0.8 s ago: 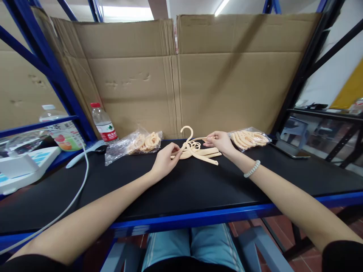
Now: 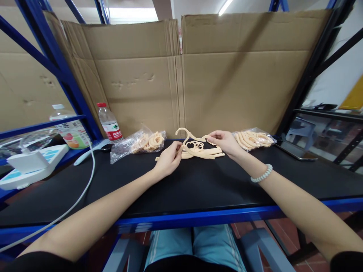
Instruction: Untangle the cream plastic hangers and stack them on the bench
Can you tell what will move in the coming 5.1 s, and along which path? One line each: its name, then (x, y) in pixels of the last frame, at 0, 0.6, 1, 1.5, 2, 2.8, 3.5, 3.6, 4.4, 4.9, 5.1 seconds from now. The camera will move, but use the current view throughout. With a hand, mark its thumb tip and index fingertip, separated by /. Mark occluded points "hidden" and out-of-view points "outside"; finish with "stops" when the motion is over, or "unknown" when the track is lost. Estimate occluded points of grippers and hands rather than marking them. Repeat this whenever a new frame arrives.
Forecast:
cream plastic hanger: (185, 147) (180, 150) stops
curved cream hanger end piece: (204, 138) (210, 137) (211, 142) (211, 140) (211, 148) (214, 147) (215, 140) (213, 141) stops
left hand: (181, 152)/(183, 149) (181, 148)/(180, 152) stops
right hand: (205, 139)/(207, 139) (207, 152)/(209, 151) (204, 153)/(209, 152) (204, 151)/(205, 150) (204, 153)/(209, 152) (206, 158)/(212, 152) (206, 149)/(208, 150) (204, 153)/(206, 154) (205, 153)/(205, 155) (206, 155)/(208, 154) (205, 153)/(208, 152)

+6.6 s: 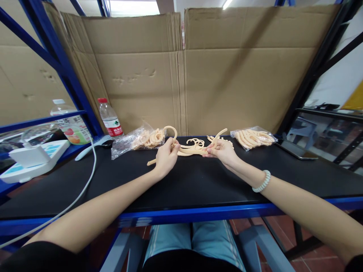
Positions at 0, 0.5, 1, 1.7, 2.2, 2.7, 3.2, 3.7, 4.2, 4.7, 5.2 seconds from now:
cream plastic hanger: (179, 147) (180, 147) (180, 147) (181, 152) (188, 170) stops
cream plastic hanger: hidden hidden hidden (195, 148) (195, 148) (195, 148) (195, 148) (195, 148) (195, 147) (194, 142) (192, 137)
curved cream hanger end piece: (218, 136) (217, 137) (217, 136) (220, 150) (230, 166) (227, 162) stops
left hand: (178, 145)/(177, 148) (179, 146)/(179, 149) (177, 145)/(177, 147) (181, 147)/(178, 151) (190, 162)/(186, 164) (177, 154)/(181, 153) (178, 155)/(180, 155) (178, 155)/(180, 155) (178, 154)/(180, 155) (178, 150)/(179, 150) (176, 146)/(176, 145)
right hand: (203, 150)/(209, 148) (204, 152)/(209, 149) (203, 151)/(207, 149) (225, 139)/(230, 143) (214, 176)/(215, 171) (222, 142)/(218, 141) (224, 145)/(219, 143) (227, 146)/(224, 147) (226, 144)/(223, 145) (225, 142)/(222, 143) (227, 134)/(226, 134)

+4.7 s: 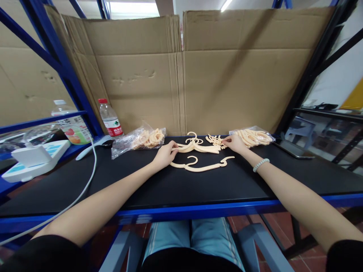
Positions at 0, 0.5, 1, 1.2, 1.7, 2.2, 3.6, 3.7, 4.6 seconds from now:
cream plastic hanger: (193, 141) (191, 136) (191, 136) (192, 137) (193, 137) (193, 138) (187, 135) stops
curved cream hanger end piece: (223, 141) (224, 135) (220, 131) (219, 131) (221, 133) (217, 136) (220, 138) (220, 138) (220, 135)
left hand: (177, 150)/(178, 149) (175, 146)/(175, 145) (176, 147)/(175, 146) (176, 147)/(176, 146) (176, 147)/(176, 146) (177, 148)/(176, 147) (172, 146)/(172, 145) stops
right hand: (224, 142)/(221, 143) (225, 133)/(225, 134) (223, 139)/(224, 132) (219, 140)/(220, 135) (212, 140)/(214, 141) (209, 146)/(211, 145) (214, 144)/(214, 142) (214, 144)/(214, 141) (216, 145)/(218, 140)

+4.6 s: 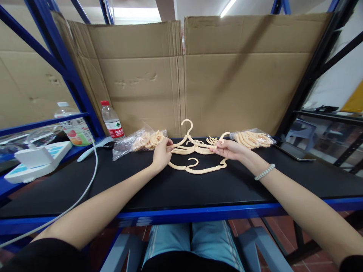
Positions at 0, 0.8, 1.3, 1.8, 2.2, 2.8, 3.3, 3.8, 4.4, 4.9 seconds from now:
cream plastic hanger: (188, 137) (188, 137) (188, 136) (181, 143) (180, 146) stops
left hand: (172, 148)/(172, 146) (170, 148)/(172, 146) (171, 148)/(173, 146) (183, 146)/(181, 144) (180, 145)/(181, 146) (180, 146)/(182, 147) stops
right hand: (216, 147)/(218, 142) (213, 150)/(216, 145) (214, 150)/(217, 145) (205, 146)/(211, 144) (208, 148)/(210, 146) (208, 149)/(210, 146) (209, 153)/(210, 151) (209, 154)/(210, 152) (209, 153)/(210, 151) (205, 154)/(208, 151)

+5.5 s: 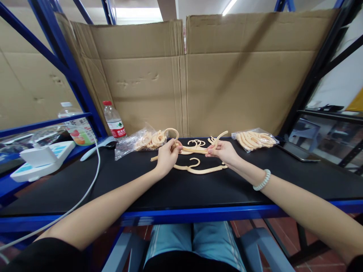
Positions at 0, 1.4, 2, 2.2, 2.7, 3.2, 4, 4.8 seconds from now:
cream plastic hanger: (180, 147) (179, 147) (175, 147) (187, 157) (186, 171) (189, 168) stops
cream plastic hanger: hidden (196, 148) (196, 148) (196, 148) (196, 148) (196, 148) (196, 147) (193, 133)
curved cream hanger end piece: (218, 138) (218, 140) (219, 141) (226, 154) (231, 167) (228, 161) stops
curved cream hanger end piece: hidden hidden hidden hidden hidden hidden (223, 145) (220, 136)
left hand: (180, 147)/(181, 148) (180, 147)/(181, 149) (181, 144)/(179, 148) (188, 156)/(183, 157) (186, 166)/(185, 167) (189, 171)/(188, 166) (181, 155)/(181, 155) (178, 146)/(179, 144)
right hand: (205, 152)/(210, 149) (205, 151)/(210, 150) (222, 140)/(220, 139) (233, 154)/(230, 151) (236, 167)/(235, 166) (232, 158)/(231, 159) (228, 150)/(225, 150) (224, 129)/(225, 129)

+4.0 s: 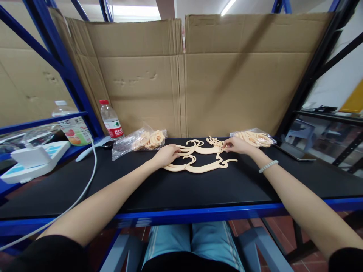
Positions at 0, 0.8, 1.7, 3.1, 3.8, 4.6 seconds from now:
cream plastic hanger: (195, 147) (191, 133) (188, 136) (190, 138) stops
curved cream hanger end piece: (222, 145) (219, 136) (218, 130) (219, 138) stops
left hand: (180, 155)/(180, 155) (177, 146)/(177, 144) (178, 146)/(177, 148) (175, 146)/(176, 147) stops
right hand: (226, 150)/(223, 150) (223, 129)/(223, 129) (214, 142)/(217, 141) (214, 146)/(215, 147) (213, 147)/(214, 149) (211, 148)/(215, 146)

